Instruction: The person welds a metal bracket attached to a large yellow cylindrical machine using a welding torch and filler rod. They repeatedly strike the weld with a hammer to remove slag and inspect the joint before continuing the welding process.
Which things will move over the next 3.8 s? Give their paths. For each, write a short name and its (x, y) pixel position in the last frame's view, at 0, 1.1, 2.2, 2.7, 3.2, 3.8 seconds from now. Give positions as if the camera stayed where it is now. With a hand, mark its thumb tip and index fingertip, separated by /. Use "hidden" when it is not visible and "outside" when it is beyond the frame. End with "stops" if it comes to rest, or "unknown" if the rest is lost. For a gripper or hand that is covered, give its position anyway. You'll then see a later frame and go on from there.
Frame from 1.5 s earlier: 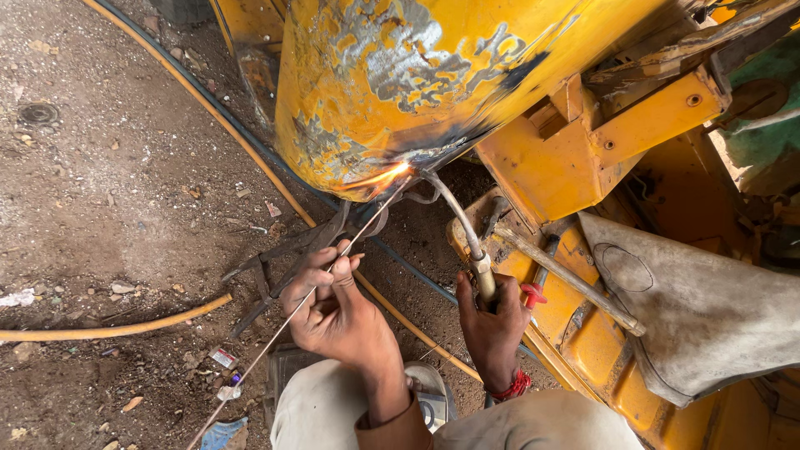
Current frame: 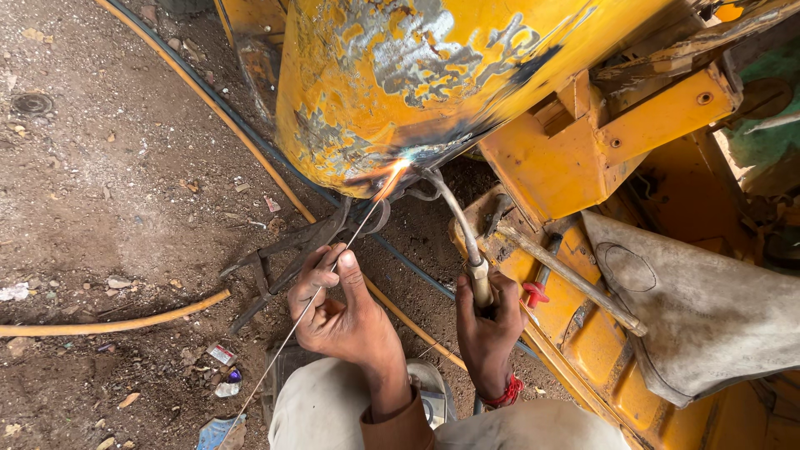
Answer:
left hand: (346, 254)/(334, 271) (340, 259)/(312, 284) (344, 258)/(317, 281) (337, 268)/(307, 293) (344, 259)/(317, 284) (347, 258)/(319, 283)

